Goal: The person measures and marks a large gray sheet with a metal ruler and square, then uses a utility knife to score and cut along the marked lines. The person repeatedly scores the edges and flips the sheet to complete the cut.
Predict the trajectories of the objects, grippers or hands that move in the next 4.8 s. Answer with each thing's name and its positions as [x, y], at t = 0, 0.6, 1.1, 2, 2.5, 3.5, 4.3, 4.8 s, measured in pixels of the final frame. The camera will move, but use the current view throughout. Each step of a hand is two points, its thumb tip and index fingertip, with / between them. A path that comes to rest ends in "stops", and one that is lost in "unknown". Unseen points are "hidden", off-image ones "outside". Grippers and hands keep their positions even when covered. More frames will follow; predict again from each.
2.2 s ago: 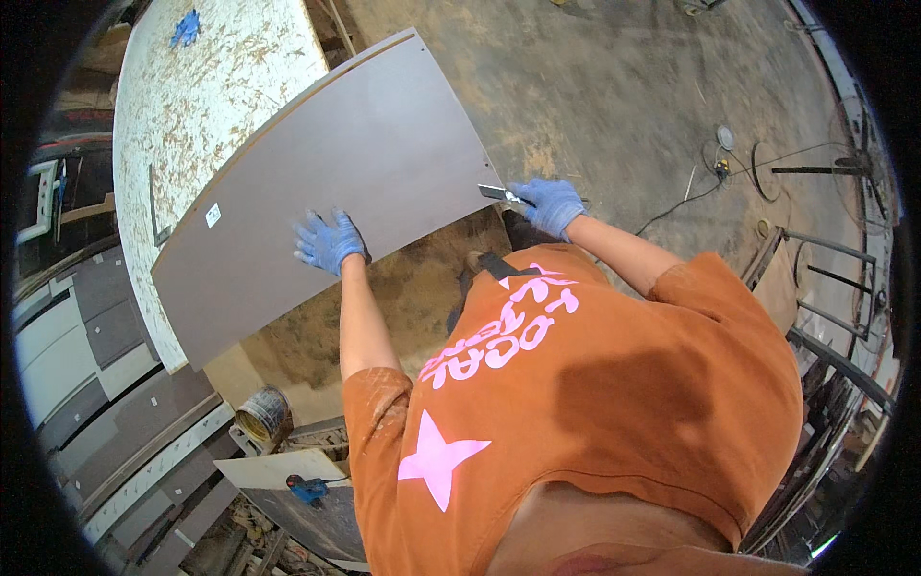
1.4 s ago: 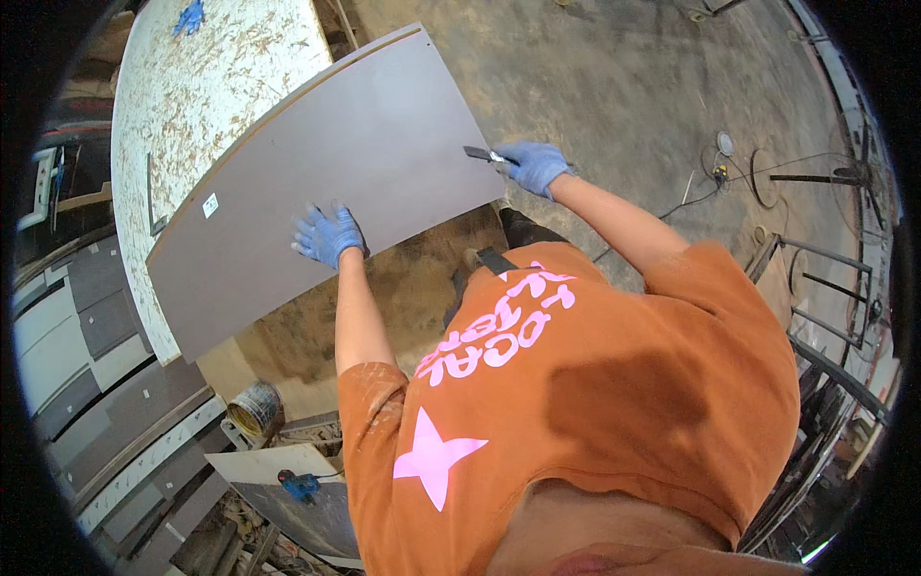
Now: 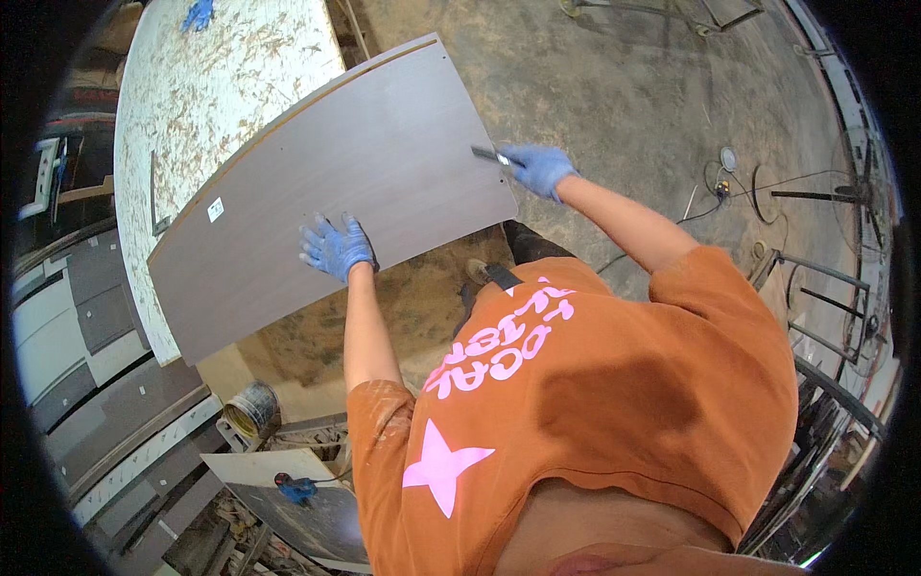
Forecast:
utility knife: [499, 158] [480, 119] [490, 149] [464, 96] [458, 82] [460, 89] [454, 21] [449, 58]
right hand: [504, 164]/[499, 152] [487, 134]/[483, 122] [495, 150]/[492, 141] [467, 99]/[465, 92] [461, 85]/[461, 80] [460, 88]/[464, 85] [453, 28]/[455, 29] [451, 62]/[441, 58]

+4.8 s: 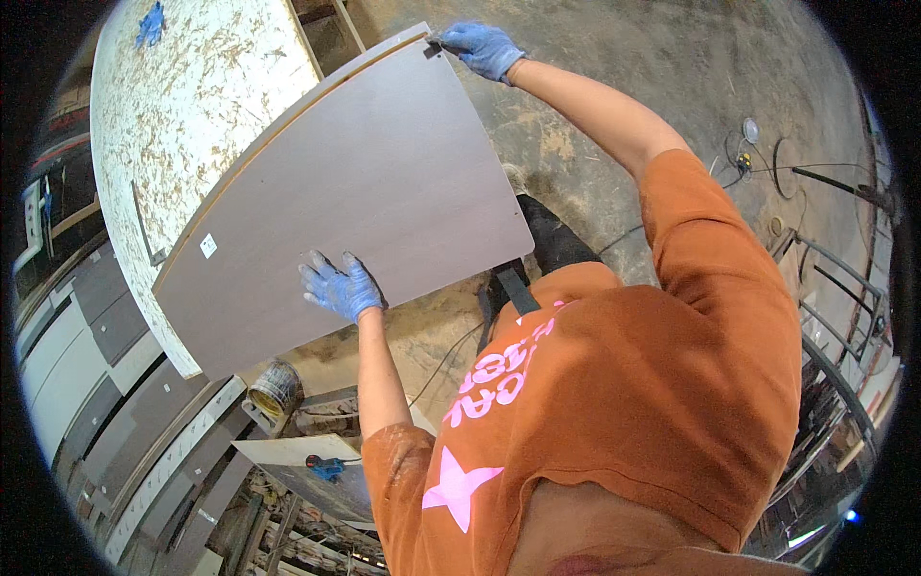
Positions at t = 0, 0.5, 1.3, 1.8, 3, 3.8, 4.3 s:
utility knife: [443, 46] [487, 126] [524, 223] [525, 227] [525, 237] [535, 229] [506, 238]
left hand: [347, 254]/[312, 254] [345, 250]/[310, 251] [345, 242]/[312, 242] [346, 239]/[312, 235] [369, 238]/[335, 215] stops
right hand: [446, 51]/[433, 47] [495, 133]/[475, 128] [527, 239]/[509, 236] [528, 248]/[512, 240] [518, 244]/[514, 226] [535, 235]/[532, 223] [505, 239]/[504, 223]

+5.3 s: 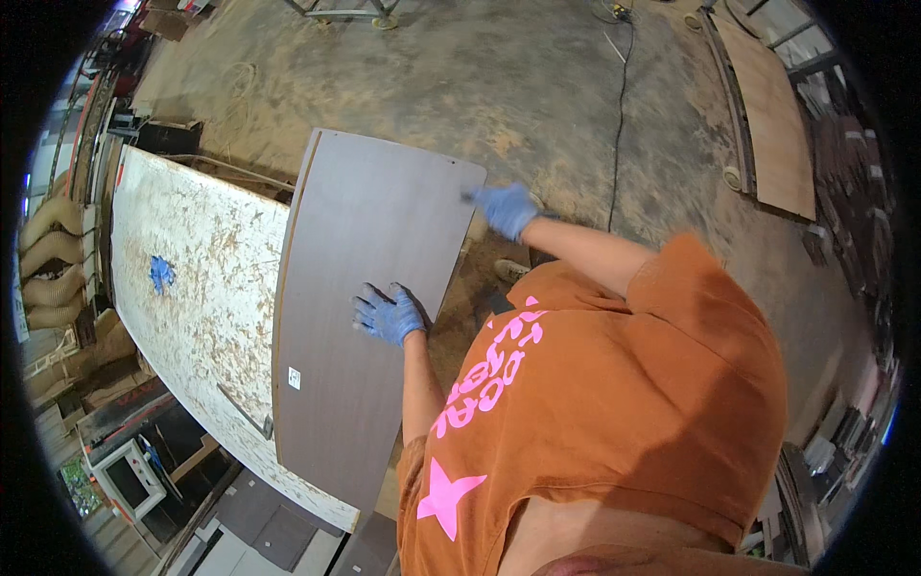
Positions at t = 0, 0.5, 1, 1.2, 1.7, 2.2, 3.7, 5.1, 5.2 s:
utility knife: [473, 196] [546, 182] [539, 153] [496, 136] [500, 181] [510, 194] [505, 161] [448, 316] [462, 259]
left hand: [393, 284]/[362, 286] [421, 269]/[387, 259] [532, 196]/[521, 179] [513, 198]/[494, 181] [473, 221]/[425, 218] [475, 218]/[424, 216] [425, 351]/[379, 353] [385, 409]/[352, 391] [383, 409]/[352, 392]
right hand: [478, 197]/[468, 188] [532, 160]/[529, 167] [525, 143]/[525, 153] [497, 143]/[493, 144] [504, 175]/[486, 191] [524, 191]/[502, 205] [516, 172]/[505, 161] [450, 337]/[440, 325] [463, 280]/[455, 262]

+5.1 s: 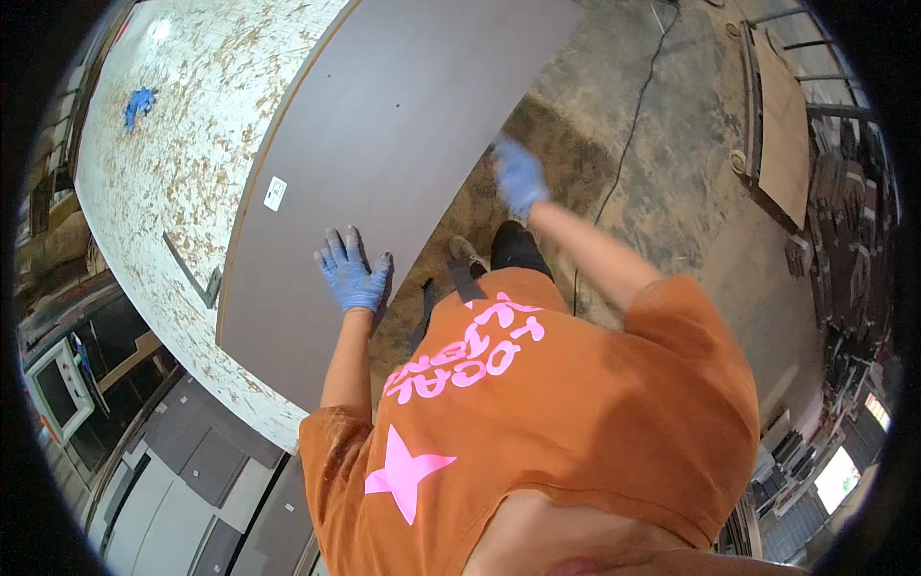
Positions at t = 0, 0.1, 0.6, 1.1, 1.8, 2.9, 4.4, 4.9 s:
utility knife: [501, 148] [537, 91] [475, 176] [429, 238] [442, 211] [589, 24] [446, 191] [360, 357]
left hand: [386, 256]/[349, 225] [384, 255]/[349, 226] [358, 257]/[342, 233] [350, 261]/[335, 237] [352, 263]/[341, 242] [352, 272]/[340, 252] [297, 353]/[284, 336] [299, 349]/[285, 332]
right hand: [497, 173]/[486, 159] [532, 111]/[526, 94] [472, 194]/[462, 176] [427, 255]/[419, 241] [440, 212]/[452, 215] [586, 33]/[591, 32] [446, 200]/[450, 183] [357, 364]/[359, 364]

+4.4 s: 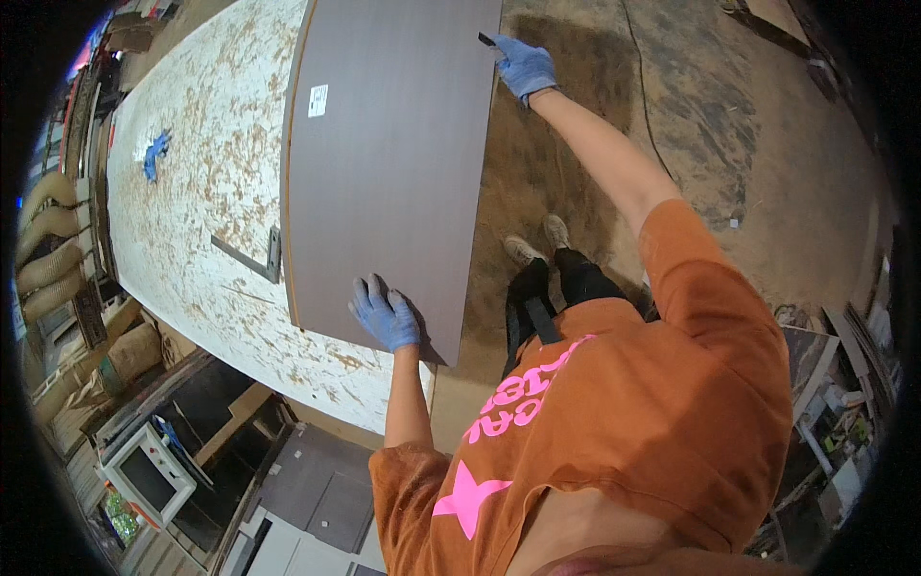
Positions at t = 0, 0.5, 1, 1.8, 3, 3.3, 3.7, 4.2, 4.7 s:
large gray panel: [391, 137] [391, 137] [391, 137] [388, 183] [386, 149] [283, 193] [258, 142] [331, 118] [370, 116]
utility knife: [492, 45] [473, 268] [492, 107] [541, 347] [646, 236] [619, 223] [602, 198] [585, 189] [611, 169]
left hand: [394, 291]/[371, 275] [395, 286]/[372, 270] [394, 280]/[372, 263] [451, 283]/[435, 254] [457, 273]/[421, 209] [247, 315]/[201, 266] [148, 257]/[158, 273] [230, 226]/[246, 242] [285, 227]/[289, 231]
right hand: [497, 52]/[492, 36] [472, 277]/[475, 279] [492, 124]/[484, 107] [528, 313]/[518, 314] [636, 214]/[638, 216] [607, 199]/[609, 202] [588, 176]/[591, 179] [568, 173]/[569, 174] [594, 168]/[598, 166]

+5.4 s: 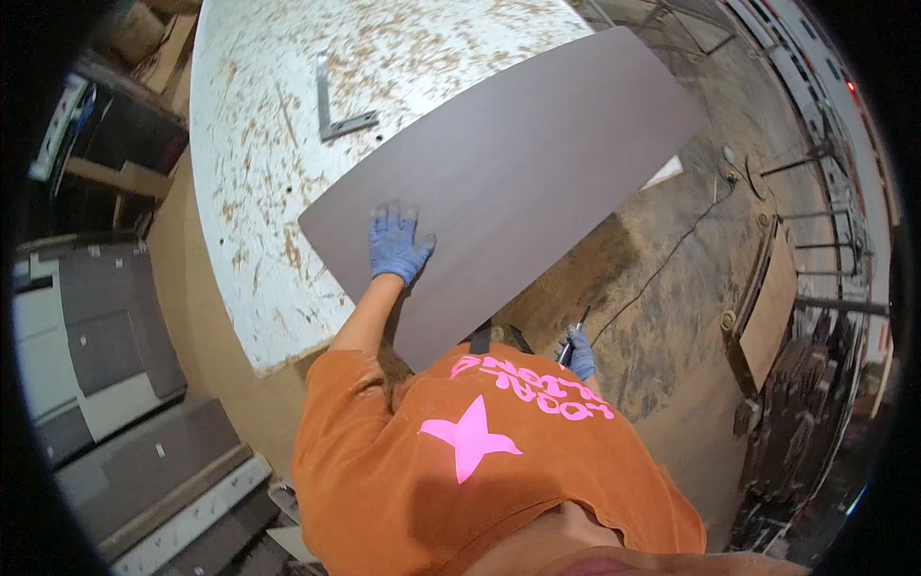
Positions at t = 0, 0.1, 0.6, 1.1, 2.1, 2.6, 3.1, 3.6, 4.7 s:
large gray panel: [511, 187] [504, 189] [485, 197] [491, 200] [507, 195] [522, 158] [571, 156] [572, 159] [590, 193]
utility knife: [571, 338] [571, 343] [574, 331] [575, 333] [575, 346] [538, 268] [601, 251] [556, 323] [659, 336]
left hand: [430, 235]/[409, 205] [398, 250]/[372, 225] [381, 310]/[355, 289] [311, 233]/[299, 223] [356, 292]/[341, 281] [387, 318]/[399, 310] [498, 341]/[494, 345] [417, 267]/[396, 244] [527, 297]/[545, 300]
right hand: [572, 325]/[572, 331] [570, 327]/[570, 336] [571, 316]/[571, 323] [573, 319]/[573, 326] [573, 325]/[573, 331] [528, 274]/[533, 266] [585, 252]/[590, 245] [546, 333]/[557, 319] [648, 329]/[659, 332]

